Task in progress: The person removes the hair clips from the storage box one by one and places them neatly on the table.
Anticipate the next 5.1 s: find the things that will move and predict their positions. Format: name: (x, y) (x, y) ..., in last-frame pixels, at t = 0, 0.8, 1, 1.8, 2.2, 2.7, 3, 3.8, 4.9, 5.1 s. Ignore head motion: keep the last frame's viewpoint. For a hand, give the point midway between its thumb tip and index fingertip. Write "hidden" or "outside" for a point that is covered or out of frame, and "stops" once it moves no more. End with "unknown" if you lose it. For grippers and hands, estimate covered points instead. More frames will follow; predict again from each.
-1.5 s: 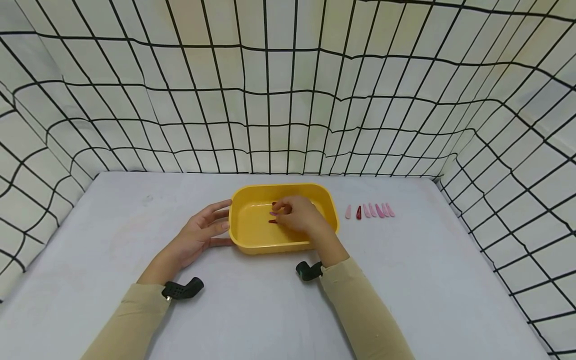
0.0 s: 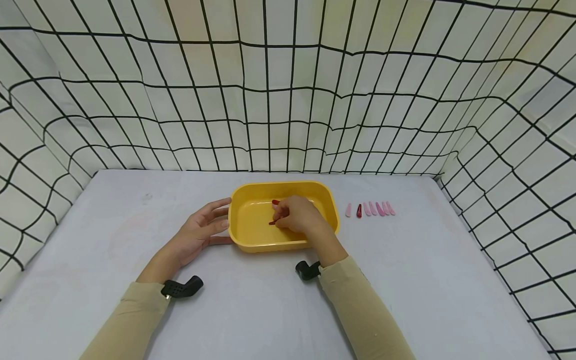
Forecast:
red hair clip: (273, 222) (272, 204) (273, 200) (330, 190) (353, 193) (365, 189) (371, 188) (385, 188) (399, 197) (400, 199)
right hand: (265, 222) (261, 206) (263, 201) (320, 188) (341, 190) (353, 186) (359, 185) (373, 185) (388, 192) (389, 195)

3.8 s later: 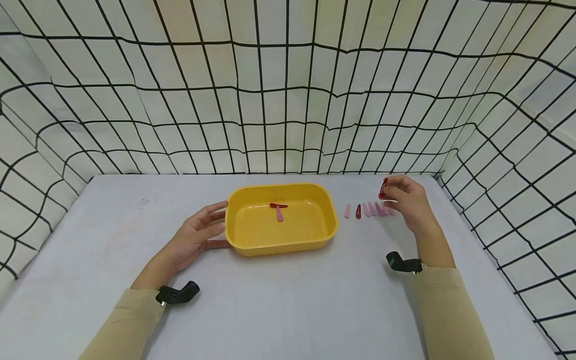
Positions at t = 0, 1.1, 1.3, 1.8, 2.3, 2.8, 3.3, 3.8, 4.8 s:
red hair clip: (383, 188) (399, 196) (400, 199) (397, 204) stops
right hand: (372, 185) (387, 192) (389, 195) (388, 202) (387, 204) (384, 209) (388, 209) (390, 212) (335, 183)

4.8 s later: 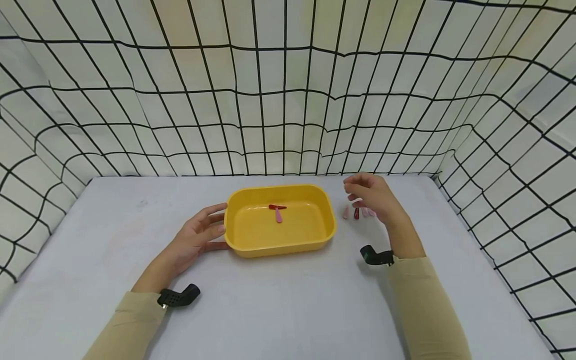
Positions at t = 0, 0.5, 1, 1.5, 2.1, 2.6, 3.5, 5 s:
pink hair clip: (278, 215) (278, 215) (278, 215) (278, 215) (278, 215) (279, 220) (283, 225) (288, 212)
right hand: (333, 184) (285, 187) (274, 199) (271, 209) (271, 223) (273, 223) (272, 221) (275, 202)

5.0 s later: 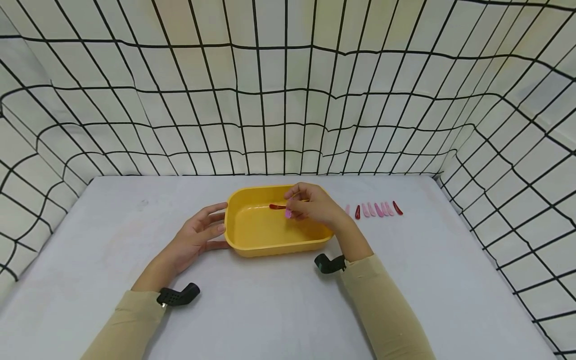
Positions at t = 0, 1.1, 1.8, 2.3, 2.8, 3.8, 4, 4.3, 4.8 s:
yellow plastic storage box: (280, 221) (280, 221) (280, 221) (280, 221) (280, 221) (280, 221) (280, 221) (281, 220) (268, 215)
pink hair clip: (289, 212) (294, 202) (303, 194) (314, 190) (326, 186) (341, 189) (341, 192) (340, 195) (339, 202)
right hand: (276, 201) (279, 194) (291, 186) (302, 181) (316, 177) (331, 181) (331, 183) (330, 185) (327, 193)

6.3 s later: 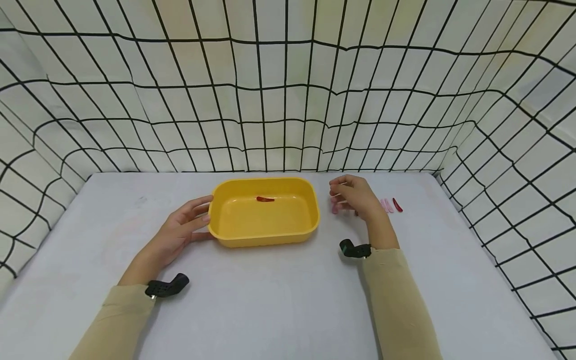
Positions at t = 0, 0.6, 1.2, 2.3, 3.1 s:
right hand: (320, 185) (271, 185) (252, 201) (253, 214) unknown

